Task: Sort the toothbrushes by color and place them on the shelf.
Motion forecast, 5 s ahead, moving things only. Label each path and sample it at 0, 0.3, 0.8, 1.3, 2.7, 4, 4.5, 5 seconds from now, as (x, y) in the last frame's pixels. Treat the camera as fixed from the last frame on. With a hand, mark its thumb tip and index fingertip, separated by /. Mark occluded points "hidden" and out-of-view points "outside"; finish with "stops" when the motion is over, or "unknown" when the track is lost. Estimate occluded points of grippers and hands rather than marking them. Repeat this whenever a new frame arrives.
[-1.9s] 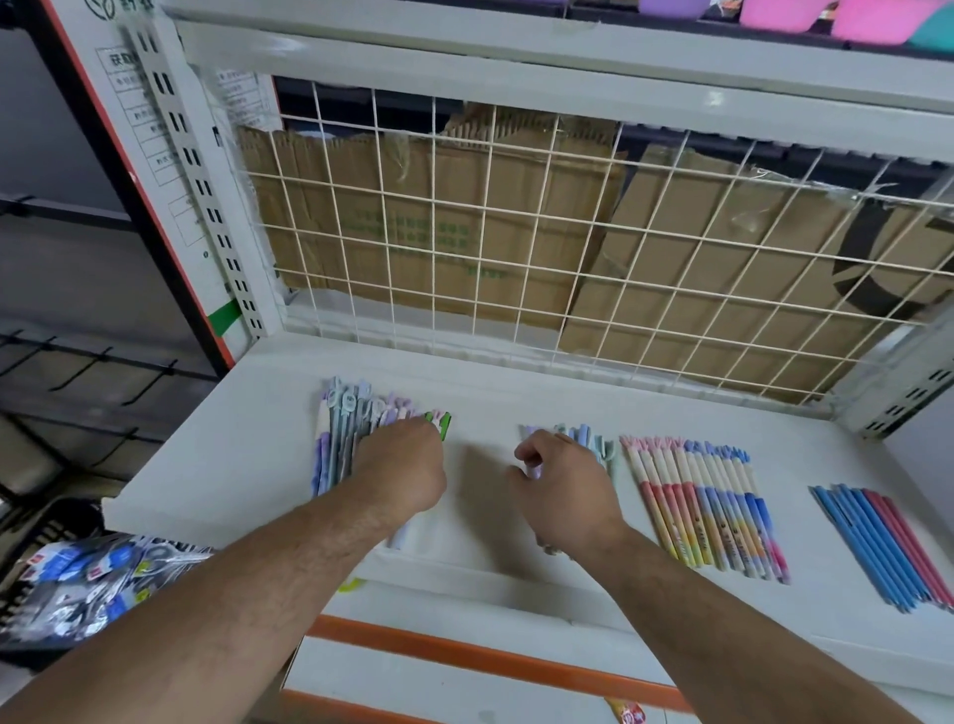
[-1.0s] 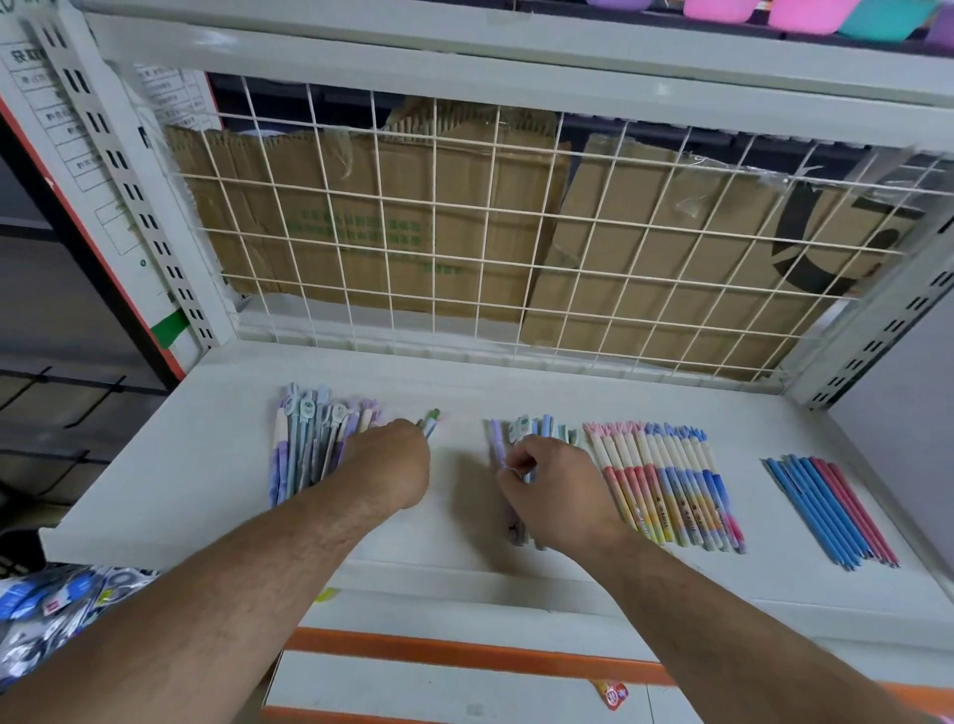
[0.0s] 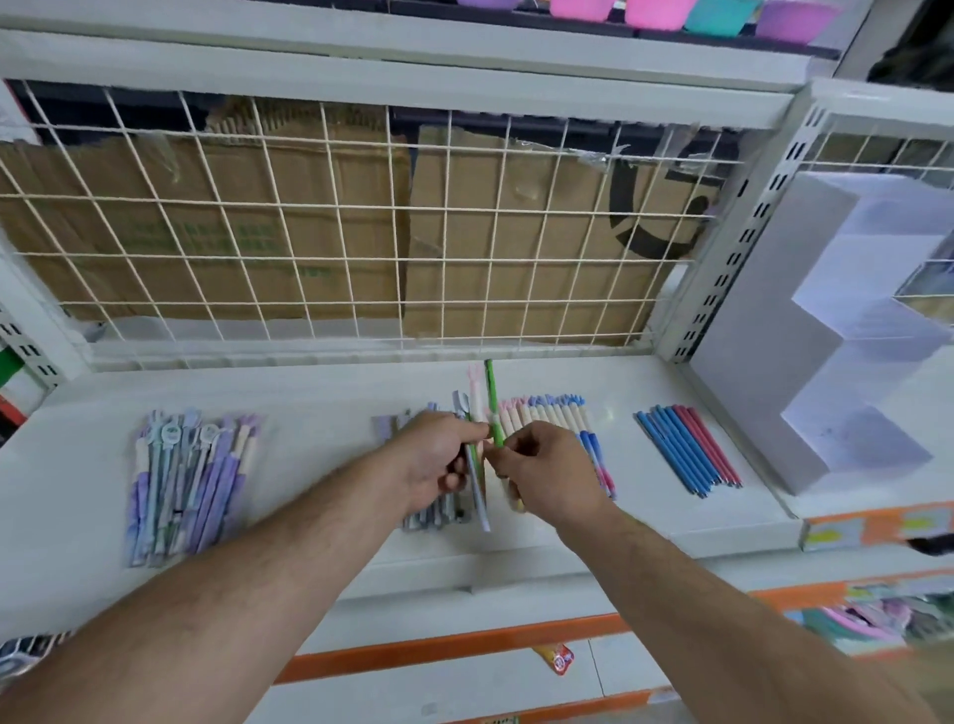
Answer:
green pen: (493, 403) (605, 424) (653, 442) stops
green pen: (465, 465) (523, 475) (573, 475) (589, 471) (571, 433) (619, 429) (638, 429) (644, 449)
pink and cream pen: (479, 411) (526, 422) (577, 420) (586, 418) (558, 405) (531, 421) (533, 419) (525, 431)
pale blue pen: (473, 466) (524, 465) (573, 466) (588, 472) (582, 458) (560, 465) (559, 471) (536, 471)
left hand: (486, 434)/(482, 440) (535, 439)/(543, 447) (588, 439)/(592, 443) (592, 437)/(606, 438) (583, 415)/(590, 435) (550, 438)/(559, 441) (552, 437)/(562, 445) (531, 432)/(545, 444)
right hand: (492, 449)/(506, 460) (620, 471)/(616, 470) (687, 474)/(678, 470) (613, 447)/(622, 481) (605, 466)/(587, 452) (643, 460)/(641, 473) (661, 449)/(652, 454) (539, 463)/(545, 468)

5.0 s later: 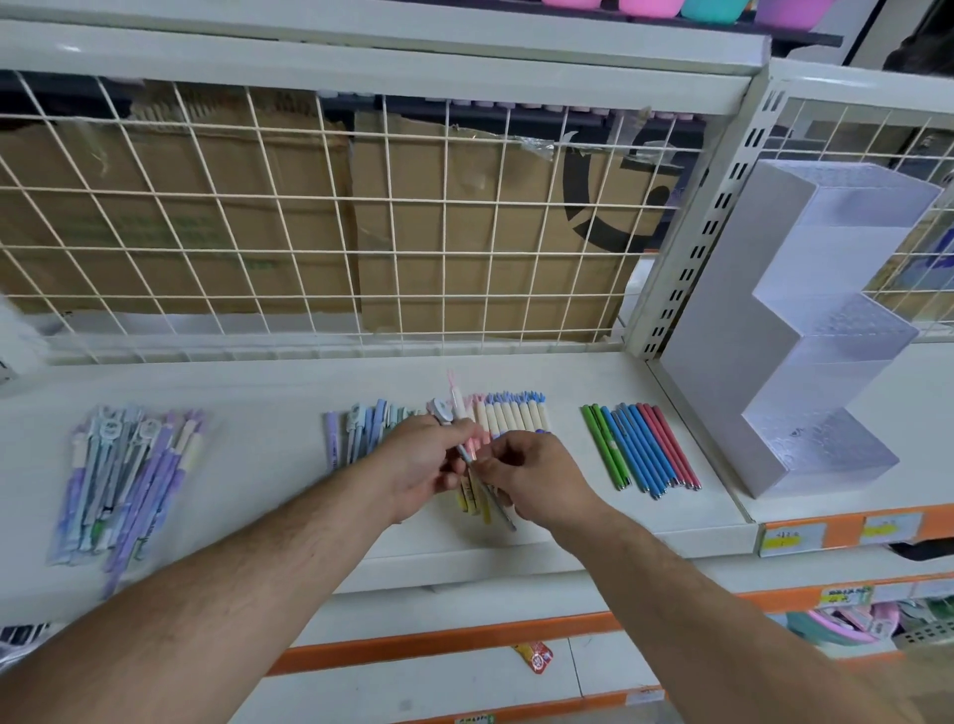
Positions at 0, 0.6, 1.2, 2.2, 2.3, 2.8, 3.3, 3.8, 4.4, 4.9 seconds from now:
pink and cream pen: (465, 430) (443, 452) (414, 445) stops
pale blue pen: (477, 470) (419, 465) (418, 451) (353, 467) hidden hidden hidden hidden hidden hidden
purple and cream pen: hidden hidden hidden hidden hidden hidden (216, 434) (224, 433) (246, 421) (340, 416)
purple and cream pen: hidden hidden hidden hidden hidden hidden (222, 444) (239, 445) (258, 428) (359, 415)
purple pen: hidden hidden hidden hidden hidden hidden hidden hidden (227, 533) (369, 468)
purple pen: hidden hidden hidden hidden hidden hidden hidden (181, 556) (193, 537) (366, 515)
left hand: (474, 431)/(487, 443) (406, 418)/(420, 435) (423, 435)/(418, 439) (296, 466)/(301, 475) (275, 463)/(275, 465) (168, 458)/(165, 430) (204, 474)/(179, 477) (202, 471)/(210, 455) (242, 445)/(237, 453) (365, 418)/(372, 438)
right hand: (478, 462)/(482, 468) (463, 446)/(472, 455) (420, 463)/(428, 468) (349, 457)/(345, 458) (341, 457)/(345, 460) (279, 468)/(287, 456) (278, 473)/(286, 465) (307, 478)/(309, 482) (334, 479)/(333, 490) (348, 479)/(373, 487)

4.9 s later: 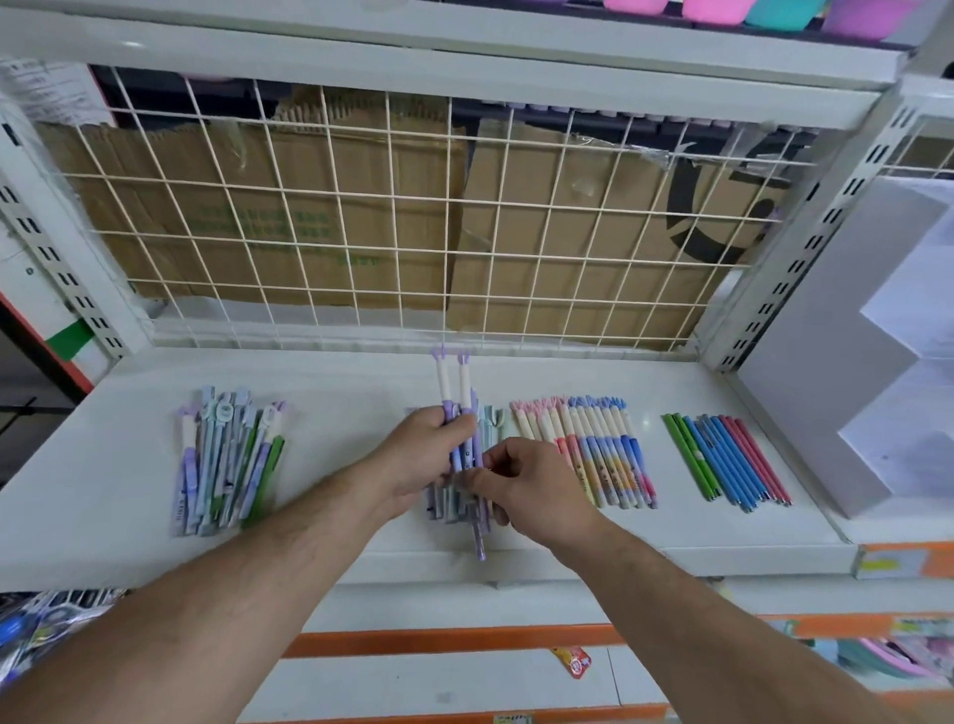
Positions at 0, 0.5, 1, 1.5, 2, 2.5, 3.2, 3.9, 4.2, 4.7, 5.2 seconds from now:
purple and cream pen: (449, 411) (460, 412) (414, 414) (399, 422) (370, 407) (411, 399) (504, 450) (508, 441) stops
purple and cream pen: (467, 411) (484, 415) (436, 414) (417, 428) (390, 410) (437, 407) (452, 437) (511, 433) (520, 450) (519, 439) (519, 439)
purple pen: (479, 463) (521, 452) (486, 444) hidden hidden hidden hidden hidden hidden hidden hidden
purple pen: (474, 508) (498, 500) (445, 496) (421, 503) (387, 487) (439, 499) (471, 518) (477, 529) (476, 508) (494, 474) (419, 451)
pile of pastel blue and purple pens: (459, 470) (459, 470) (459, 470) (454, 456) (417, 455) (406, 447) stops
left hand: (472, 414)/(479, 434) (483, 415)/(490, 431) (436, 419)/(439, 429) (420, 429)/(416, 444) (389, 409)/(389, 424) (439, 410)/(442, 420) (470, 445)/(472, 451) (468, 460)/(486, 450) (465, 464)/(471, 453) (486, 427)/(473, 433) (370, 441)/(370, 442)
right hand: (464, 472)/(483, 482) (522, 461)/(516, 477) (493, 451)/(491, 453) (460, 444)/(494, 423) (410, 448)/(438, 428) (422, 440)/(437, 442) (510, 459)/(515, 463) (505, 467)/(510, 454) (521, 463)/(530, 472) (483, 482)/(495, 479) (415, 455)/(426, 453)

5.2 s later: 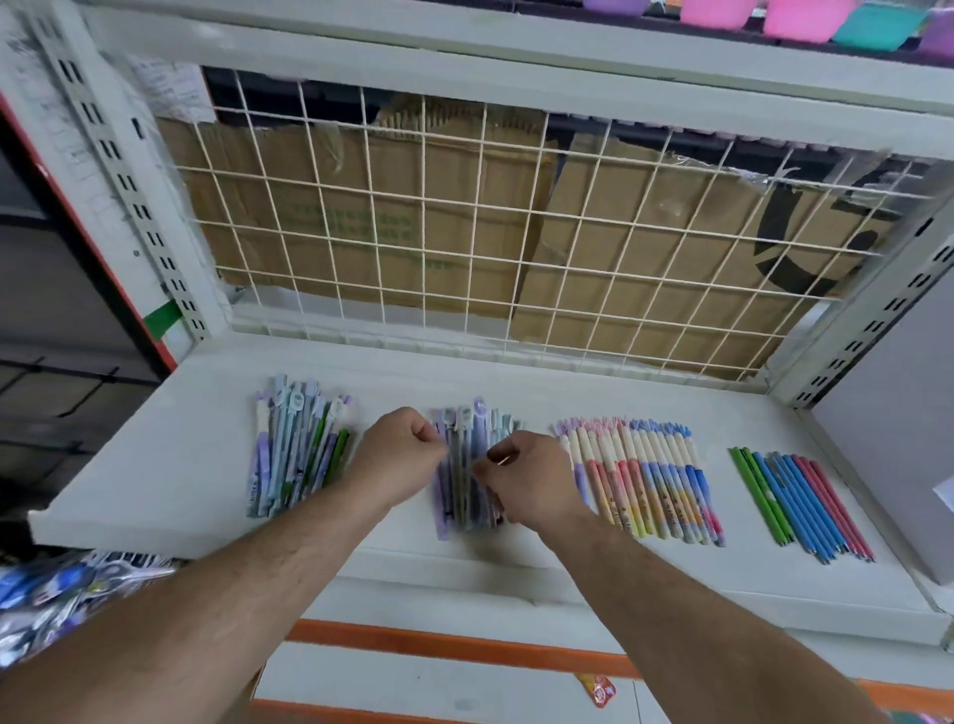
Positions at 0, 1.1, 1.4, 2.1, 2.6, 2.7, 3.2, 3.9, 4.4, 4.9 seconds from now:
bunch of green pens: (337, 457) (333, 479) (338, 480) (419, 440) (554, 460) (583, 464) (768, 491) (745, 476) (749, 497) (749, 497)
purple and cream pen: hidden (346, 412) (369, 426) (400, 412) (529, 430) (561, 437) (658, 469) (653, 462) (650, 455) (605, 461)
white pen: hidden hidden hidden (424, 480) (540, 496) (564, 502) (656, 517) (650, 508) (651, 504) (616, 505)
left hand: (435, 445)/(435, 446) (362, 451)/(333, 432) (354, 450)/(353, 445) (421, 424)/(421, 429) (553, 436)/(553, 447) (583, 445)/(585, 454) (667, 474)/(667, 483) (660, 471)/(656, 477) (665, 470)/(665, 473) (624, 469)/(628, 482)
right hand: (477, 463)/(489, 462) (431, 443)/(434, 450) (433, 445)/(434, 457) (434, 448)/(445, 465) (548, 491)/(561, 489) (577, 499)/(591, 499) (763, 530)/(766, 531) (755, 499)/(764, 499) (671, 489)/(681, 506) (612, 508)/(618, 517)

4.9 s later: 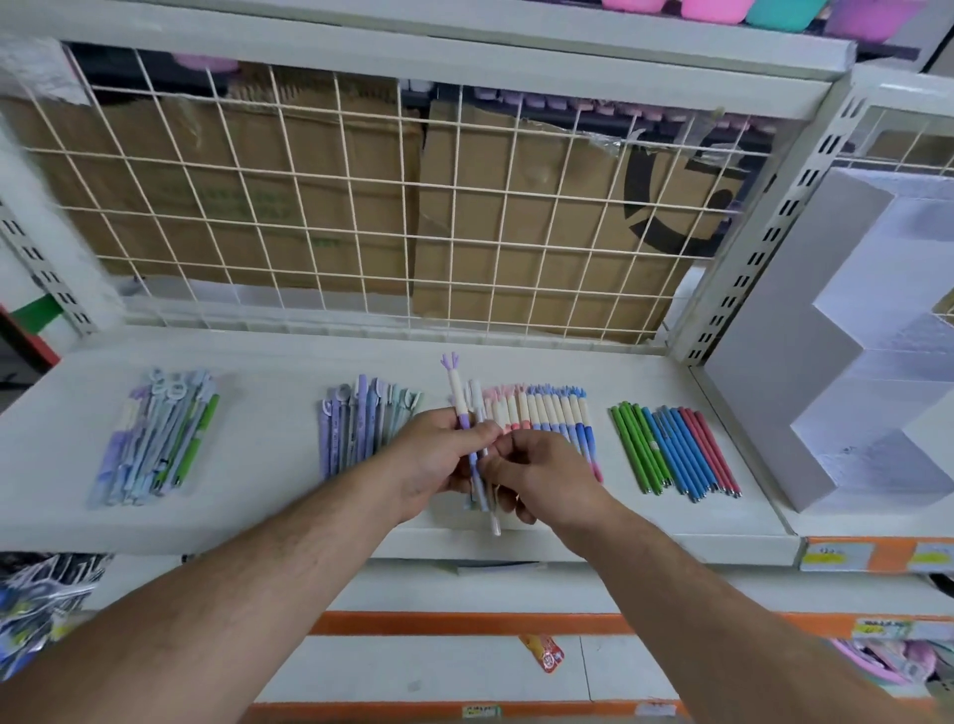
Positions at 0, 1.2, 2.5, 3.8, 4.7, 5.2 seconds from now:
purple and cream pen: (464, 417) (334, 417) (449, 428) stops
bunch of pale blue pens: hidden hidden hidden (177, 399) (249, 411) (245, 407)
left hand: (495, 425)/(499, 438) (338, 432)/(321, 437) (358, 439)/(359, 442) (207, 422)/(181, 420) (217, 443)/(221, 439) (255, 411)/(248, 418)
right hand: (482, 463)/(485, 470) (303, 453)/(325, 454) (410, 460)/(404, 448) (293, 422)/(302, 410) (293, 433)/(298, 421) (278, 425)/(287, 438)

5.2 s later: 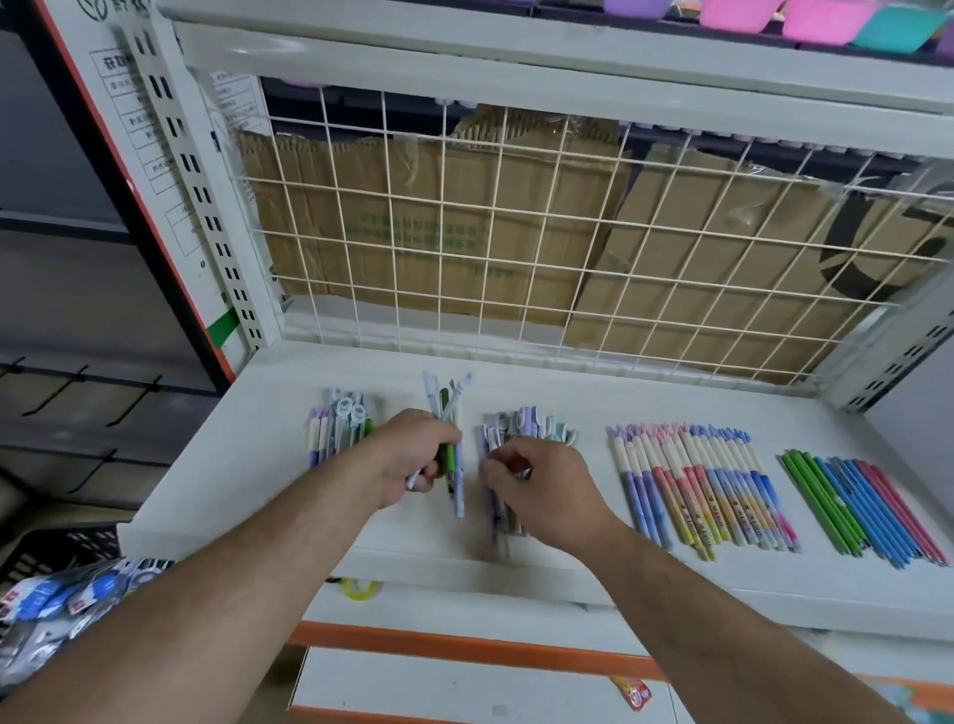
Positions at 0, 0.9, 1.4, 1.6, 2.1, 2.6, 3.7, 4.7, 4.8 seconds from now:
bunch of pale blue pens: (446, 439) (531, 448) (599, 460) (665, 469) (766, 489) (768, 500) (741, 489) (700, 478) (697, 475)
green pen: (449, 433) (553, 438) (611, 442) (669, 446) (787, 505) (827, 472) (815, 480) (810, 472) (810, 472)
blue and cream pen: hidden (563, 449) hidden hidden hidden (905, 498) (865, 482) (828, 485) (828, 485)
left hand: (451, 443)/(452, 451) (559, 458)/(569, 462) (631, 477)/(613, 482) (683, 476)/(681, 493) (782, 504)/(798, 514) (786, 511)/(803, 515) (752, 494)/(768, 503) (725, 478)/(735, 489) (713, 475)/(735, 487)
right hand: (487, 461)/(493, 474) (547, 476)/(563, 479) (598, 504)/(616, 503) (680, 505)/(676, 517) (781, 519)/(774, 533) (824, 514)/(815, 530) (815, 496)/(818, 509) (801, 497)/(788, 509) (779, 490)/(777, 508)

